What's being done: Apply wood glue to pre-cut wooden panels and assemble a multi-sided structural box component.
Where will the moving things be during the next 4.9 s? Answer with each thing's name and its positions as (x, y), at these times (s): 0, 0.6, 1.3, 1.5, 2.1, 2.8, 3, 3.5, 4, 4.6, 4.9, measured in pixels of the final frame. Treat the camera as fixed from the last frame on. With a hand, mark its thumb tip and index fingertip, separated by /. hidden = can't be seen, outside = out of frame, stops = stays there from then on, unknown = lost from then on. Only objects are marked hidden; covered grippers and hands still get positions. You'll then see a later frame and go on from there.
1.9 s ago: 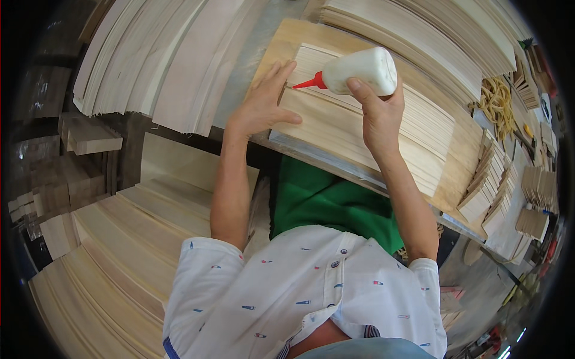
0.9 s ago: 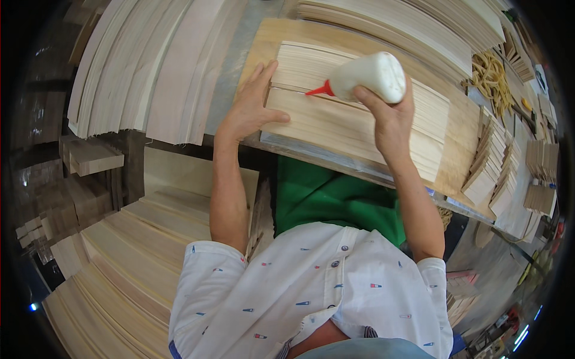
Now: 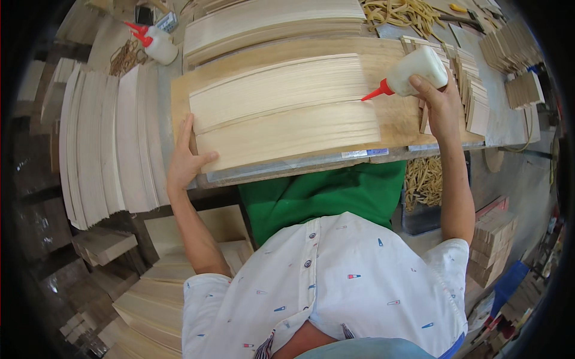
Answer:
white glue bottle with red nozzle: (413, 74) (428, 83) (412, 66) (414, 70) (424, 91) (432, 122) (433, 135) (439, 143) (232, 55) (170, 129) (169, 121)
left hand: (214, 157)/(192, 117) (283, 161)/(276, 101) stops
right hand: (416, 76)/(422, 58) (437, 85)/(436, 75) (416, 63)/(422, 63) (418, 67)/(425, 67) (427, 87)/(434, 87) (439, 122)/(441, 115) (442, 135)/(443, 129) (450, 147)/(448, 134) (229, 60)/(229, 28) (170, 140)/(166, 117) (169, 130)/(163, 108)

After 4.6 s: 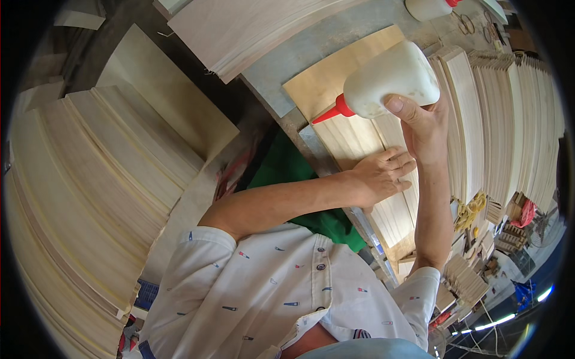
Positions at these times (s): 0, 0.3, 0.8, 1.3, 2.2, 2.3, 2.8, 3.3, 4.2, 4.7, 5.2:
white glue bottle with red nozzle: (388, 83) (397, 76) (428, 64) (446, 53) (485, 136) (487, 136) (457, 66) (467, 72) (451, 212) (452, 226) (452, 226)
thin pinkish plywood sheet: (247, 22) (247, 22) (247, 22) (247, 22) (247, 22) (247, 22) (247, 22) (247, 22) (247, 22) (247, 22) outside
right hand: (386, 99)/(391, 59) (396, 91)/(403, 54) (430, 74)/(433, 46) (448, 61)/(451, 39) (495, 142)/(491, 125) (495, 142)/(493, 125) (450, 61)/(458, 50) (462, 68)/(469, 58) (446, 226)/(456, 214) (433, 229)/(446, 219) (403, 250)/(416, 239)

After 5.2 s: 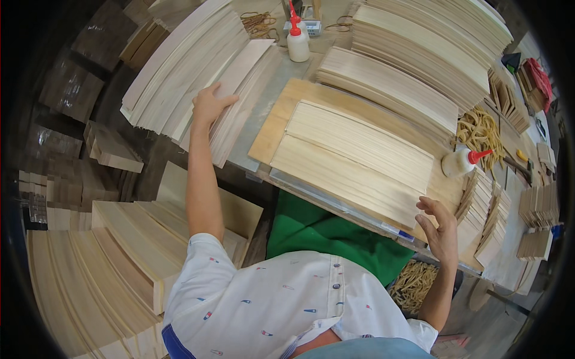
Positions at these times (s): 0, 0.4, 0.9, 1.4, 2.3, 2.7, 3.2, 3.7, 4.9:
thin pinkish plywood sheet: (228, 84) (223, 78) (349, 131) (367, 160) (363, 158) (368, 158) (374, 159) (363, 165) (353, 157)
left hand: (235, 99)/(218, 84) (218, 89)/(215, 82) (310, 120)/(313, 110) (351, 150)/(354, 145) (350, 145)/(357, 141) (351, 150)/(359, 146) (356, 151)/(360, 148) (350, 150)/(356, 147) (345, 147)/(353, 141)
right hand: (418, 217)/(422, 198) (414, 217)/(418, 199) (450, 196)/(467, 173) (436, 198)/(436, 188) (439, 195)/(438, 187) (441, 196)/(440, 190) (443, 200)/(444, 191) (459, 254)/(477, 253) (456, 247)/(469, 249)

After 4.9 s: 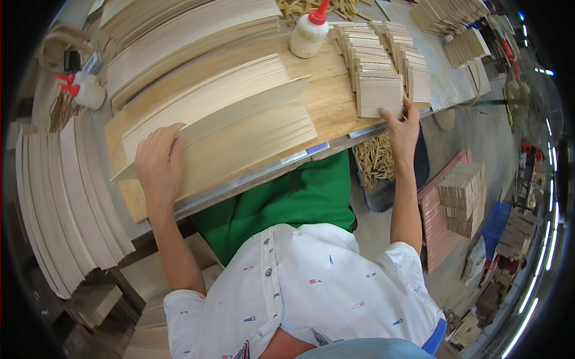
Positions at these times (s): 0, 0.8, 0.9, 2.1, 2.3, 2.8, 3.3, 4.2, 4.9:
small square wooden end panel: (381, 97) (322, 103) (322, 103) (316, 107) stops
small square wooden end panel: hidden (376, 88) (376, 88) (376, 88) (376, 88) (384, 91) (196, 176) (133, 195) (135, 192)
left hand: (178, 140)/(178, 127) (180, 139)/(180, 126) (181, 139)/(180, 126) (181, 146)/(178, 126) (180, 147)/(170, 119) (283, 179)/(280, 153) (209, 194)/(190, 188) (146, 204)/(139, 202) (152, 202)/(132, 196)
right hand: (382, 110)/(399, 99) (329, 119)/(336, 101) (329, 119)/(336, 101) (337, 119)/(346, 93) (386, 97)/(405, 84) (397, 103)/(399, 94) (354, 128)/(349, 107) (341, 109)/(340, 85) (344, 110)/(344, 85)

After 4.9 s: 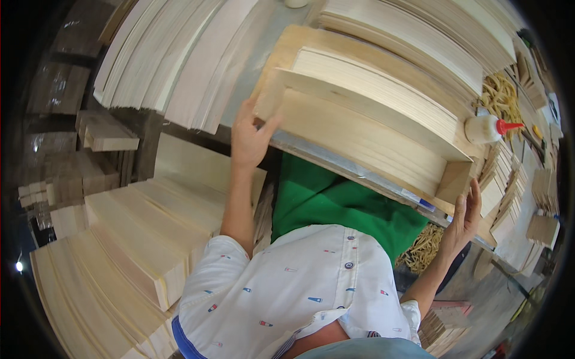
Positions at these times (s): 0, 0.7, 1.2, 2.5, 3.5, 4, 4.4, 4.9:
long grooved wooden panel: (382, 88) (380, 89) (397, 60) (384, 156) (407, 139) (378, 126) (363, 117) (363, 119)
left hand: (278, 118)/(261, 96) (351, 94)/(364, 65) (354, 25)/(356, 18) (349, 183)/(403, 132) (356, 154)/(404, 114) (310, 133)/(337, 56) (255, 140)/(275, 61) (253, 134)/(281, 63)
right hand: (465, 197)/(475, 181) (481, 219)/(485, 205) (486, 229)/(495, 214) (430, 227)/(455, 165) (442, 213)/(476, 153) (446, 219)/(473, 157) (450, 217)/(477, 157) (451, 218)/(481, 159)

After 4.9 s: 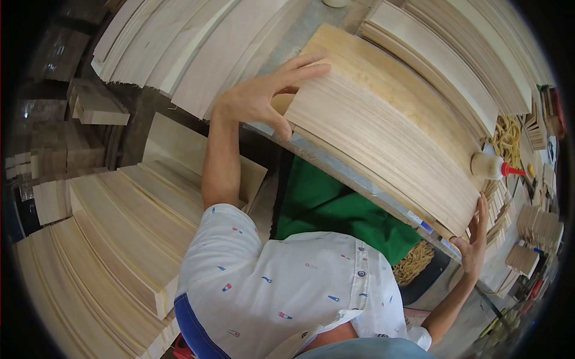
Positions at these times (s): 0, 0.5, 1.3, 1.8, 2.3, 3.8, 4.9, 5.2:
long grooved wooden panel: (368, 178) hidden hidden hidden hidden (423, 121) (420, 134) (420, 134)
long grooved wooden panel: (391, 142) (387, 145) (388, 147) (388, 147) (386, 147) (395, 173) (389, 182) (389, 182)
small square wooden end panel: hidden hidden hidden hidden hidden (467, 202) (455, 205) (455, 205)
left hand: (289, 141)/(326, 68) (289, 86)/(297, 76) (290, 146)/(310, 66) (288, 144)/(317, 71) (284, 115)/(296, 67) (314, 124)/(333, 54) (264, 69)/(266, 50) (245, 80)/(249, 60)
right hand: (449, 246)/(482, 197) (449, 244)/(481, 195) (471, 218)/(463, 207) (472, 218)/(462, 207) (469, 216)/(458, 207) (451, 223)/(485, 189) (510, 164)/(511, 161) (522, 156)/(521, 155)

